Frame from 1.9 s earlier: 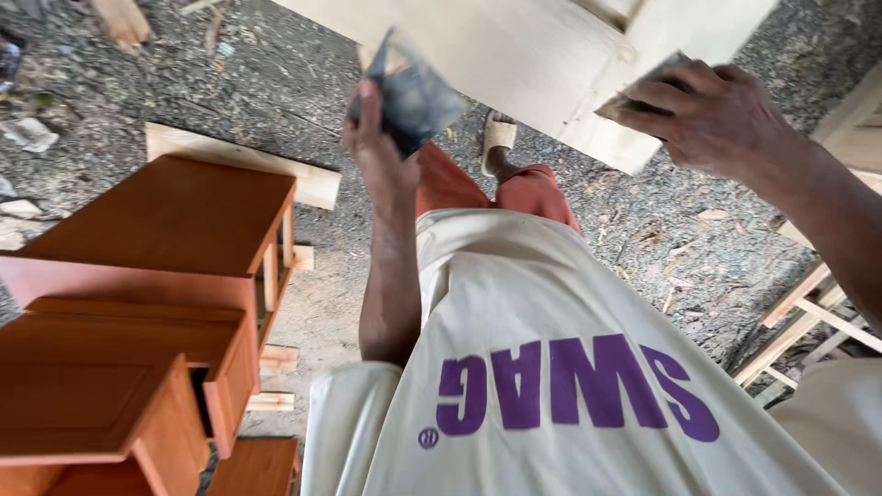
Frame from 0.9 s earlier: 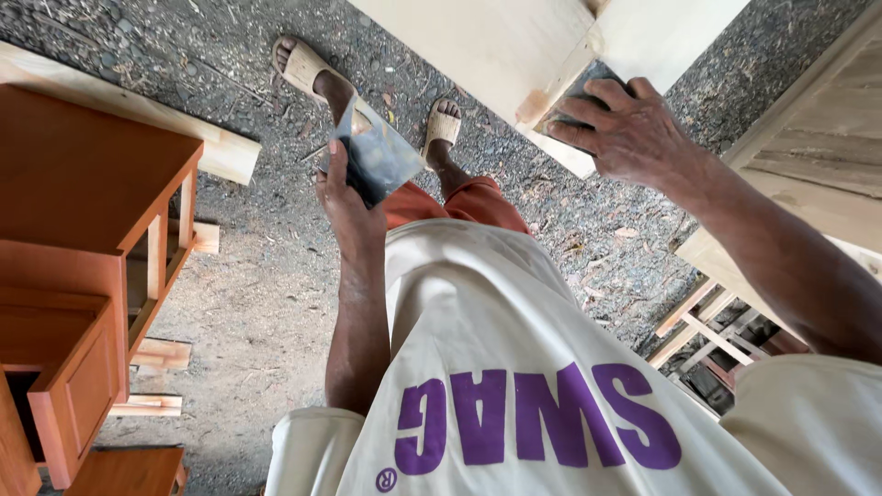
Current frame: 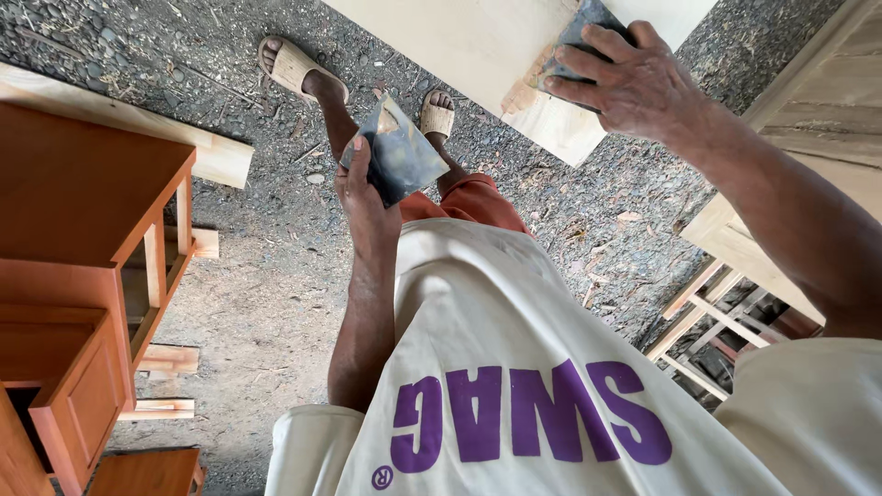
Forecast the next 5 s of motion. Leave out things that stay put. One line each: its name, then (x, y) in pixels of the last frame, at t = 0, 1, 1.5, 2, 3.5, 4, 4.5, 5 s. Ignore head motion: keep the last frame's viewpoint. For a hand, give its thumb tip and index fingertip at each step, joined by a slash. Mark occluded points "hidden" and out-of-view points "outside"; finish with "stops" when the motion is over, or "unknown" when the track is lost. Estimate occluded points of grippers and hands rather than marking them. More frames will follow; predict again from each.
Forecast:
metal putty scraper: (400, 152) (430, 125) (458, 107) (499, 125) (368, 141) (371, 138) (386, 148) (417, 129)
metal putty scraper: (579, 45) (606, 16) (581, 81) (545, 106) (593, 44) (526, 98) (612, 16) (567, 43)
left hand: (380, 156)/(368, 136) (391, 106)/(409, 101) (428, 86)/(443, 106) (481, 107)/(494, 89) (311, 146)/(340, 120) (315, 142)/(348, 113) (370, 158)/(351, 137) (402, 148)/(381, 115)
right hand: (601, 99)/(551, 88) (624, 80)/(585, 52) (586, 104)/(572, 93) (563, 120)/(541, 99) (612, 83)/(579, 65) (542, 128)/(519, 107) (639, 34)/(606, 20) (595, 70)/(571, 49)

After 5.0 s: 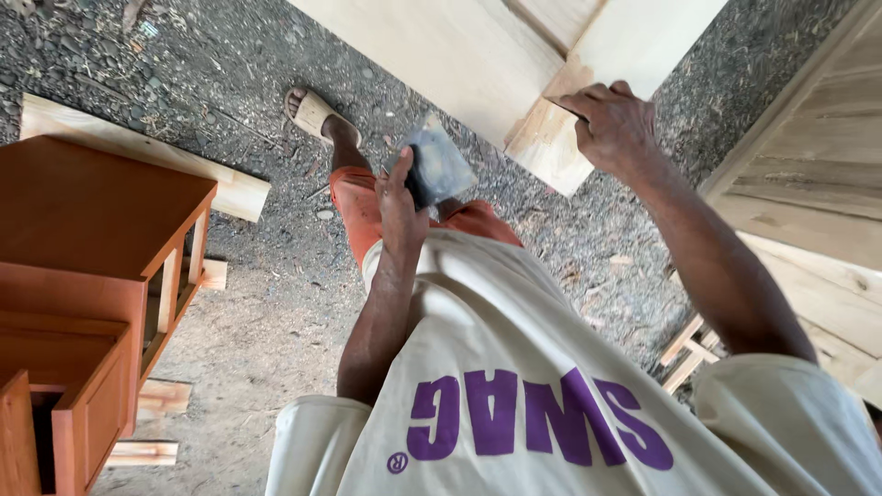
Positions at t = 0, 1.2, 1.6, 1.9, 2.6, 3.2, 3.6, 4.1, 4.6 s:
metal putty scraper: (438, 163) (365, 108) outside outside outside outside outside outside outside
metal putty scraper: (565, 102) (349, 87) outside outside outside outside outside outside outside
left hand: (424, 178)/(410, 148) (335, 97)/(354, 88) outside outside outside outside outside outside outside
right hand: (589, 124)/(569, 107) (370, 120)/(354, 90) outside outside outside outside outside outside outside

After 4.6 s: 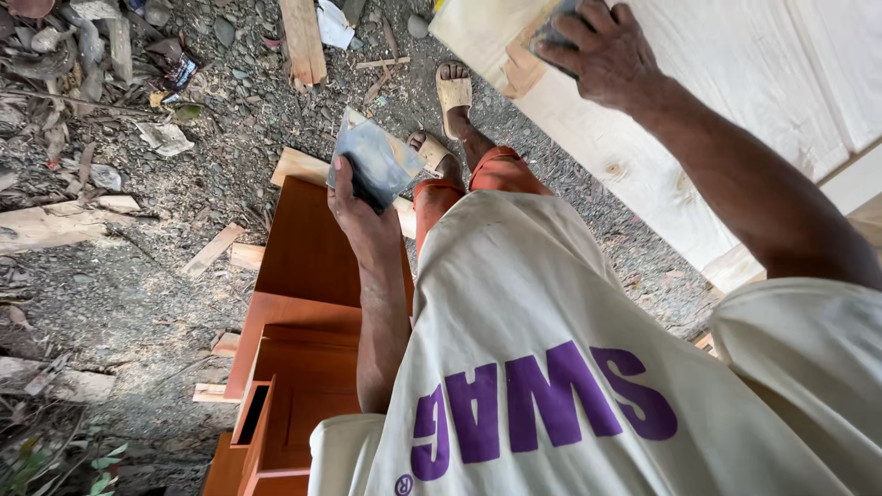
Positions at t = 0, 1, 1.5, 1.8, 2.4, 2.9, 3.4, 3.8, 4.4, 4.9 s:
metal putty scraper: (375, 160) (394, 152) (388, 152) (388, 153) (379, 155) (378, 157) (383, 145) (354, 132) (438, 141) (529, 238)
metal putty scraper: (554, 33) (589, 28) (581, 45) (530, 47) (560, 30) (555, 1) (569, 7) outside (523, 177) (587, 247)
left hand: (341, 166)/(371, 155) (396, 171)/(356, 152) (409, 173)/(348, 159) (396, 180)/(350, 159) (385, 178)/(341, 158) (385, 167)/(367, 153) (391, 171)/(349, 146) (373, 150)/(341, 130) (426, 123)/(447, 117) (544, 199)/(553, 185)
right hand: (583, 70)/(549, 54) (603, 71)/(573, 59) (610, 64)/(584, 42) (544, 68)/(533, 44) (589, 51)/(555, 36) (588, 29)/(552, 17) (591, 29)/outside outside (477, 258)/(494, 204) (611, 241)/(594, 212)

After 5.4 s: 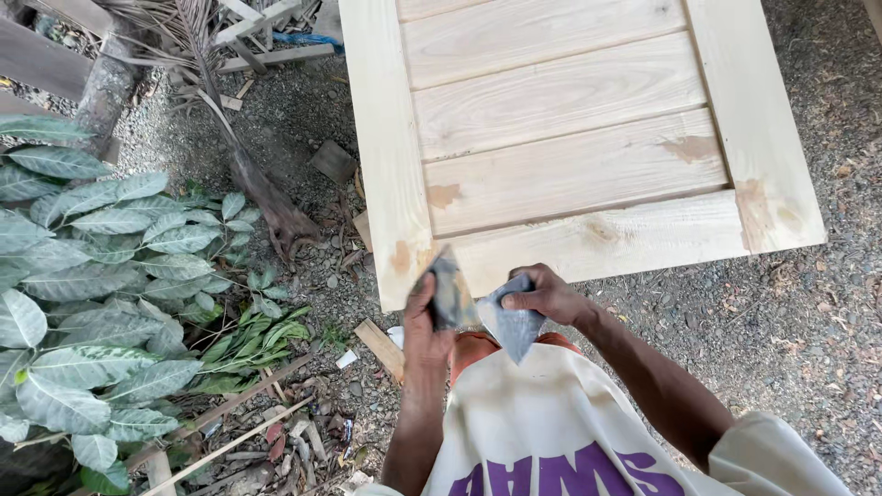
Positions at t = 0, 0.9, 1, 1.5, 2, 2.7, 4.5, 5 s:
metal putty scraper: (448, 291) (380, 242) (351, 237) (319, 243) (389, 245) (398, 193) (385, 138) (386, 137)
metal putty scraper: (511, 318) (418, 245) (390, 277) (430, 242) (453, 249) (448, 174) (423, 116) hidden
left hand: (427, 275)/(439, 254) (356, 234)/(369, 241) (327, 235)/(334, 231) (301, 234)/(313, 225) (381, 229)/(390, 227) (391, 171)/(401, 177) (370, 123)/(379, 133) (370, 123)/(380, 131)
right hand: (508, 300)/(513, 300) (422, 251)/(427, 242) (397, 274)/(402, 264) (437, 247)/(439, 239) (464, 253)/(450, 243) (450, 194)/(436, 187) (428, 124)/(429, 125) unknown

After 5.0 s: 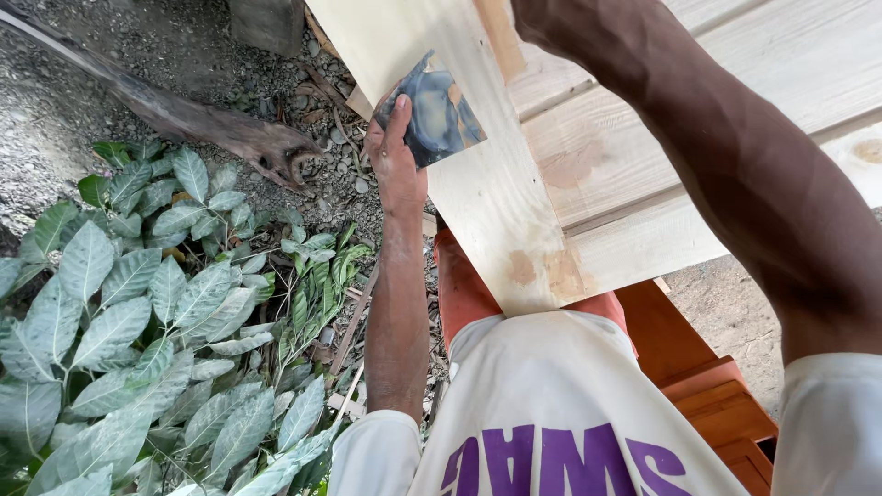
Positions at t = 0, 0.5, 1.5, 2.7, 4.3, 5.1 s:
metal putty scraper: (436, 113) (437, 113) (432, 116) (501, 196) outside outside
metal putty scraper: hidden hidden (565, 92) (567, 209) hidden hidden
left hand: (400, 107)/(410, 92) (403, 109)/(412, 95) (398, 108)/(404, 91) (465, 187)/(478, 167) outside outside

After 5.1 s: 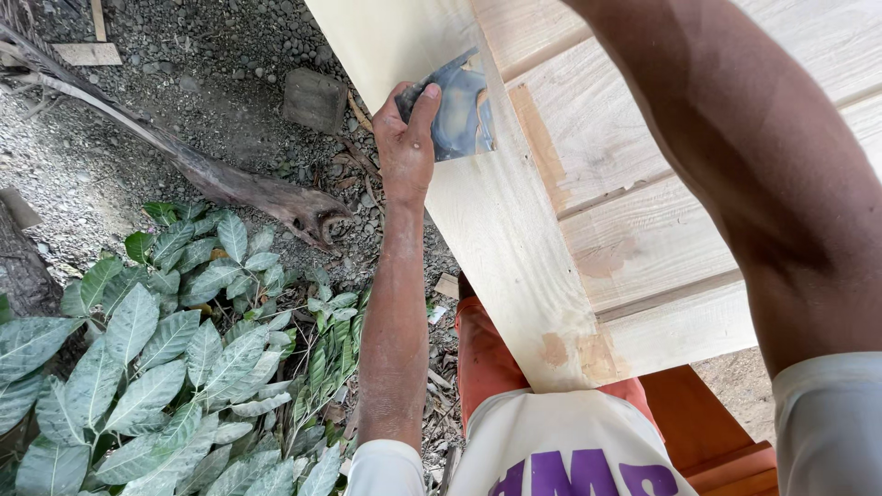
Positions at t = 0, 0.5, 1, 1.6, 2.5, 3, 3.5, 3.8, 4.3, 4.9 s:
metal putty scraper: (456, 107) (455, 107) (456, 105) (448, 92) (453, 101) (453, 104) (452, 105) (448, 97) (521, 265) (431, 433)
metal putty scraper: hidden (532, 61) (534, 52) (537, 41) hidden hidden hidden (508, 71) (601, 339) (515, 423)
left hand: (430, 87)/(433, 118) (430, 88)/(438, 112) (428, 88)/(431, 117) (419, 80)/(425, 103) (422, 88)/(430, 110) (423, 87)/(426, 121) (419, 89)/(429, 111) (411, 89)/(424, 85) (494, 280)/(465, 247) (394, 419)/(411, 394)

